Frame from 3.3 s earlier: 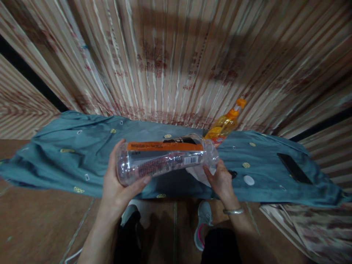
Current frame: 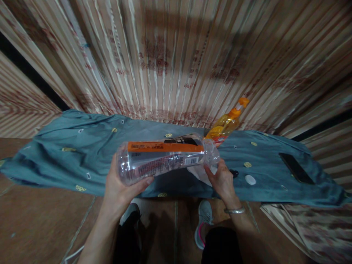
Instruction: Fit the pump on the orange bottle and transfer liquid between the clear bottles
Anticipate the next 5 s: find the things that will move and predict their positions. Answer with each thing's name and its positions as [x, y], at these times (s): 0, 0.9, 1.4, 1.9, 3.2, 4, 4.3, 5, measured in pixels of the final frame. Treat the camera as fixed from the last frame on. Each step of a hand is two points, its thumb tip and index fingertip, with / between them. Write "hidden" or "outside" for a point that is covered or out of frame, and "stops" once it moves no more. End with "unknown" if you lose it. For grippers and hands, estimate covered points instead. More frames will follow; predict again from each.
left hand: [154, 175]/[132, 147] [154, 175]/[133, 149] [153, 175]/[132, 149] [152, 175]/[133, 150] [153, 177]/[131, 147] [153, 179]/[136, 156] [155, 176]/[139, 160] [155, 175]/[134, 150]

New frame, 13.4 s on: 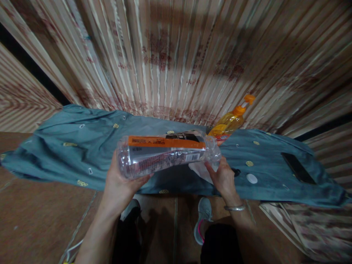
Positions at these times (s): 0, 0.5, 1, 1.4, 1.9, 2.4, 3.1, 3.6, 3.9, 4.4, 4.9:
left hand: [155, 172]/[135, 148] [156, 172]/[136, 149] [157, 171]/[135, 150] [158, 171]/[138, 151] stops

